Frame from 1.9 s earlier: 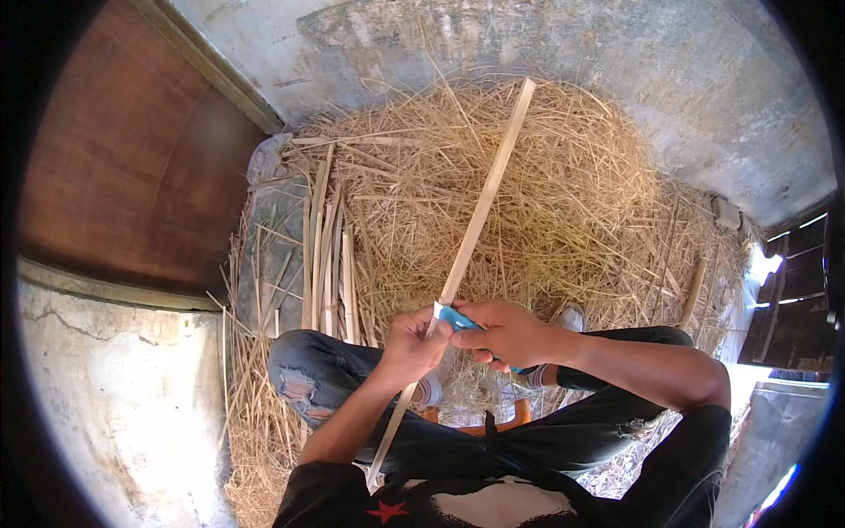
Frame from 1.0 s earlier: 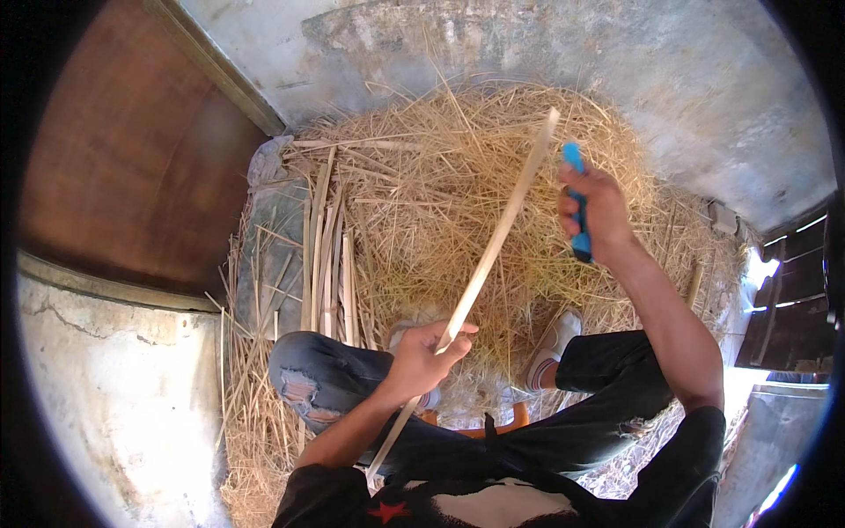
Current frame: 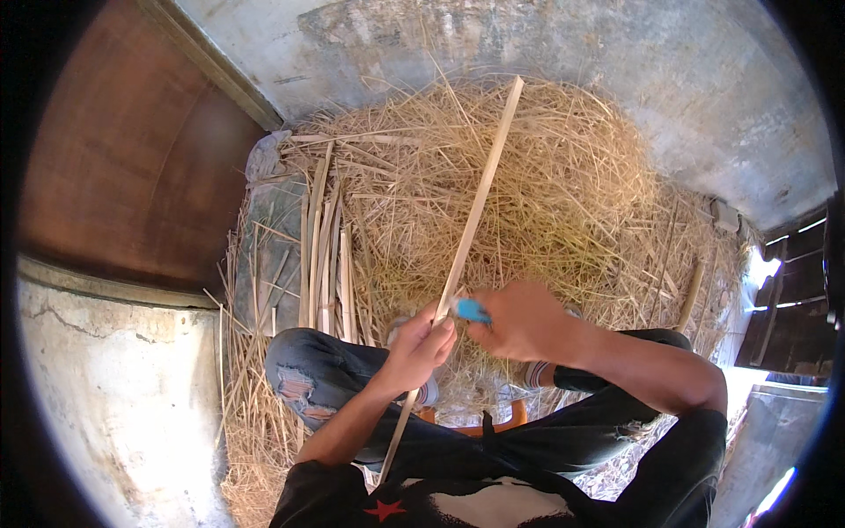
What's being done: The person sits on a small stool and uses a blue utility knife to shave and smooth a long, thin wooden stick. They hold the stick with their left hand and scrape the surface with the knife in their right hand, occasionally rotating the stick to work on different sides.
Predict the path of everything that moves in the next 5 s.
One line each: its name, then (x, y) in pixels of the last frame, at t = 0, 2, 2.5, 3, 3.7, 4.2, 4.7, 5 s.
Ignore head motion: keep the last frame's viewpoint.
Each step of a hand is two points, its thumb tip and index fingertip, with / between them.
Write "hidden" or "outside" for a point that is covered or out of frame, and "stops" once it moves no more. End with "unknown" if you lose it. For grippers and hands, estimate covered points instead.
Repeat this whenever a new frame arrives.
long thin wooden stick: (453, 279) (461, 282) (477, 282) (459, 283) (459, 286) (461, 287) (478, 283) (488, 284)
blue utility knife: (478, 313) (592, 169) (529, 221) (476, 307) (514, 221) (530, 195) (636, 144) (626, 143)
left hand: (450, 322)/(463, 302) (437, 321)/(456, 302) (460, 341)/(465, 298) (456, 335)/(451, 289) (451, 344)/(451, 303) (447, 350)/(445, 307) (450, 352)/(452, 306) (456, 353)/(458, 307)
right hand: (473, 324)/(486, 307) (571, 169)/(591, 179) (496, 231)/(505, 236) (490, 317)/(500, 305) (523, 246)/(534, 242) (543, 214)/(551, 213) (625, 141)/(634, 154) (620, 139)/(620, 150)

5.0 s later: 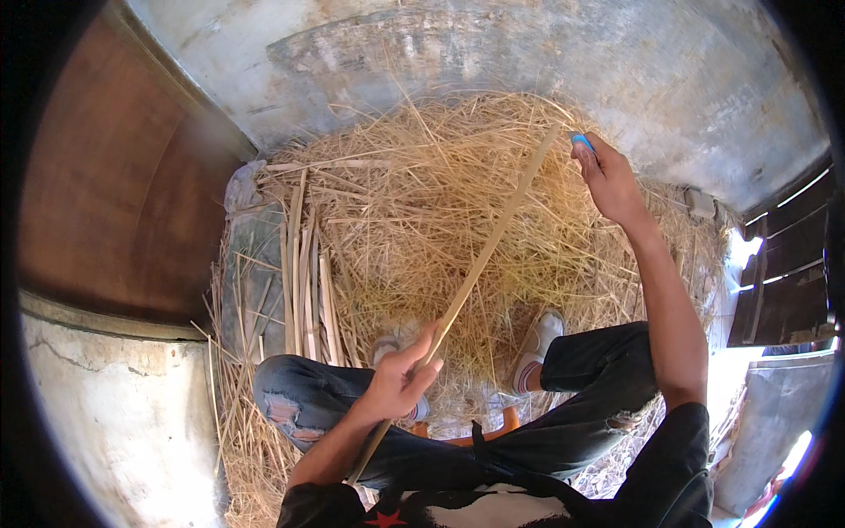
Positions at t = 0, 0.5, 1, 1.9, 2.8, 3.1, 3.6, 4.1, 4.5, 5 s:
long thin wooden stick: (461, 297) (472, 300) (460, 301) (438, 290) (420, 291) (423, 292) (425, 293) (427, 287) stops
blue utility knife: (585, 147) (588, 143) (561, 150) (508, 171) (432, 307) (432, 315) (460, 244) (437, 296) (439, 285) (438, 291)
left hand: (436, 366)/(434, 321) (439, 373)/(440, 329) (436, 368)/(435, 324) (422, 353)/(417, 311) (420, 344)/(411, 303) (421, 342)/(414, 300) (423, 344)/(419, 305) (423, 345)/(425, 302) (420, 347)/(428, 307) (417, 342)/(431, 309)
right hand: (578, 144)/(580, 153) (583, 137)/(589, 157) (561, 146)/(562, 154) (487, 189)/(495, 202) (433, 294)/(451, 293) (428, 303)/(447, 302) (441, 269)/(453, 267) (436, 289)/(453, 287) (440, 278)/(456, 282) (446, 272)/(451, 277)

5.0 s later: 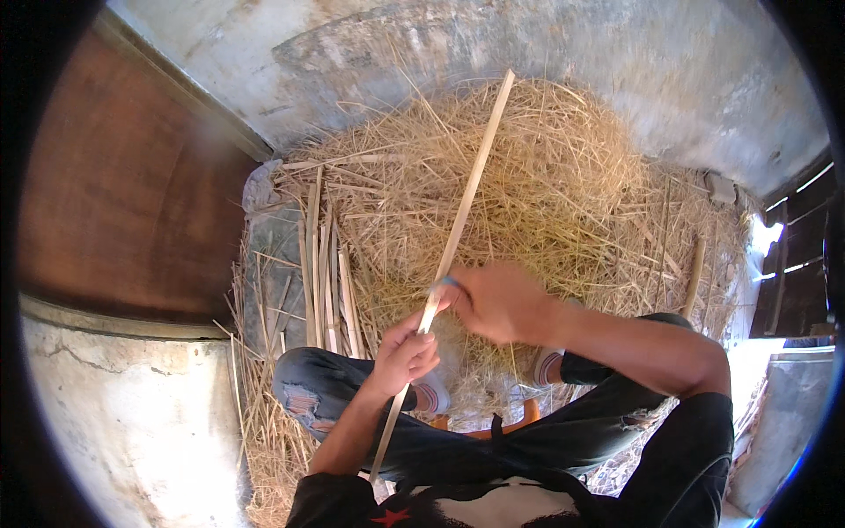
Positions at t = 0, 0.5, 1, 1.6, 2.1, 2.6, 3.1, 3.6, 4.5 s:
long thin wooden stick: (440, 277) (443, 280) (456, 287) (467, 285) (471, 287) (474, 293) (453, 282) (434, 286) (447, 270)
blue utility knife: (450, 282) (473, 216) (519, 159) (545, 147) (558, 135) (575, 126) (510, 182) (459, 243) (499, 227)
left hand: (430, 334)/(445, 301) (431, 337)/(449, 307) (439, 340)/(452, 307) (445, 354)/(445, 313) (447, 354)/(447, 310) (449, 361)/(446, 315) (437, 351)/(432, 307) (432, 345)/(427, 302) (432, 336)/(450, 300)
right hand: (458, 263)/(464, 268) (474, 225)/(484, 239) (507, 168)/(511, 186) (546, 151)/(550, 165) (562, 136)/(562, 146) (569, 130)/(574, 147) (511, 181)/(518, 192) (465, 239)/(473, 241) (458, 246)/(482, 237)

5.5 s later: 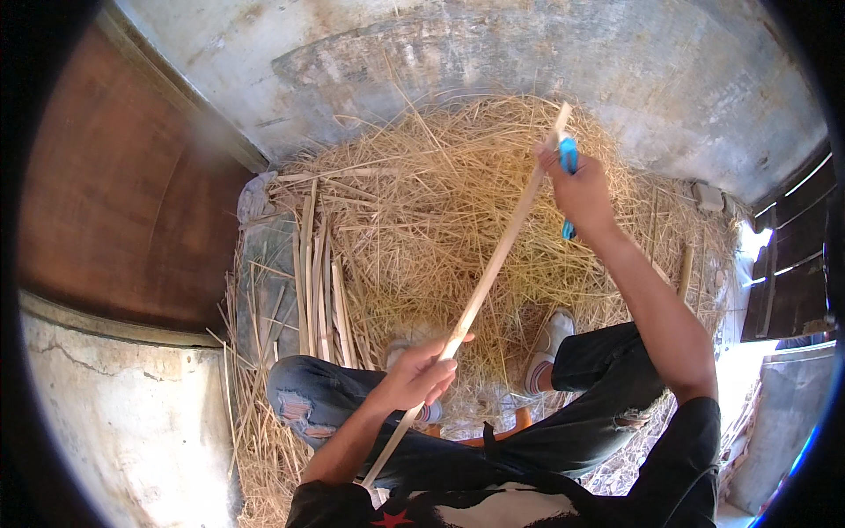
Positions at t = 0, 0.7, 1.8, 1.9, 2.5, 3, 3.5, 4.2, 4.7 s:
long thin wooden stick: (479, 294) (422, 299) (475, 292) (478, 290) (439, 302) (461, 311) (445, 303) (456, 312) (454, 307)
blue utility knife: (569, 182) (440, 305) (568, 187) (555, 191) (453, 292) (565, 130) (463, 286) (592, 158) (519, 222)
left hand: (452, 362)/(467, 333) (422, 329)/(440, 325) (442, 365)/(462, 361) (446, 360)/(466, 354) (432, 336)/(441, 316) (433, 363)/(438, 332) (430, 349)/(432, 317) (430, 368)/(434, 337) (431, 355)/(435, 327)
right hand: (536, 152)/(541, 181) (438, 314)/(454, 305) (547, 148)/(537, 164) (521, 171)/(517, 183) (450, 298)/(472, 289) (550, 135)/(562, 164) (464, 279)/(487, 276) (578, 138)/(575, 170) (480, 229)/(504, 242)

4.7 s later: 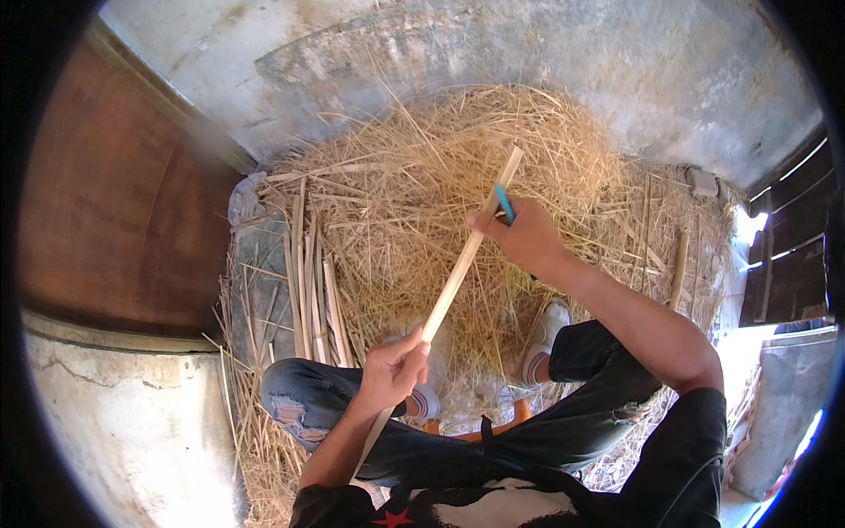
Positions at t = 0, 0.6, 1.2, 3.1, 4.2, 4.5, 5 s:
long thin wooden stick: (445, 302) (447, 294) (424, 292) (462, 436) (474, 426) stops
blue utility knife: (508, 214) (495, 216) (449, 303) (616, 374) (568, 358) (529, 384) (562, 365)
left hand: (424, 351)/(427, 323) (434, 352)/(425, 314) (427, 339)/(417, 304) (435, 465)/(440, 442) (464, 443)/(472, 419) (467, 437)/(473, 413) (479, 434)/(480, 409)
right hand: (468, 222)/(494, 234) (464, 217)/(483, 243) (448, 315)/(468, 309) (636, 350)/(610, 364) (566, 357)/(563, 364) (538, 380)/(541, 383) (557, 370)/(557, 375)

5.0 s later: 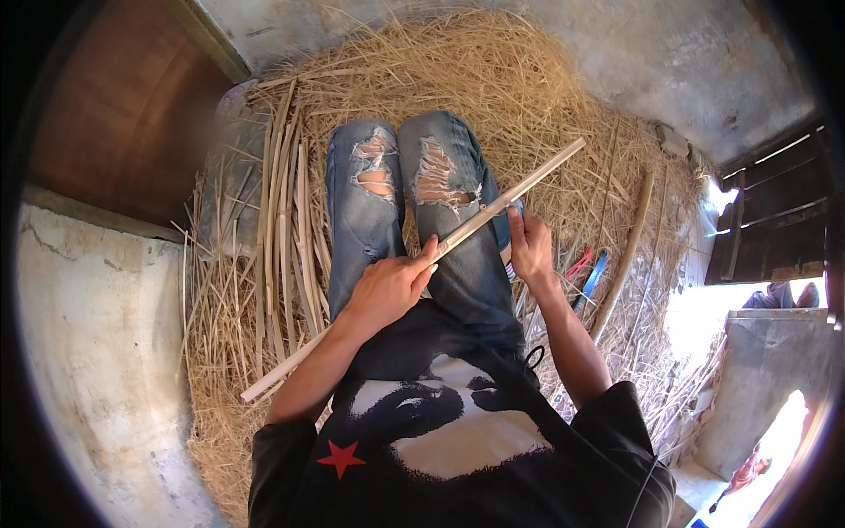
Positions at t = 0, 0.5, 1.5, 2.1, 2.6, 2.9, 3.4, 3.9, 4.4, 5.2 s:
long thin wooden stick: (428, 259) (431, 255) (430, 254) (430, 251) (441, 242) (437, 244) (436, 245) (437, 245) (435, 243) (445, 224)
blue utility knife: (518, 210) (488, 228) (520, 202) (516, 198) (479, 225) (536, 227) (531, 209) (503, 199) (494, 201) (501, 217)
left hand: (430, 271)/(432, 242) (426, 267)/(428, 231) (421, 272)/(428, 248) (423, 269)/(429, 247) (442, 256)/(442, 237) (435, 260)/(434, 242) (436, 261)/(434, 240) (438, 259)/(437, 241) (436, 254)/(437, 240) (443, 246)/(438, 224)
right hand: (512, 208)/(514, 226) (487, 227)/(492, 240) (518, 197)/(516, 212) (508, 207)/(511, 214) (477, 227)/(483, 239) (540, 200)/(532, 221) (524, 190)/(523, 208) (503, 196)/(505, 212) (483, 219)/(487, 219) (472, 227)/(486, 219)

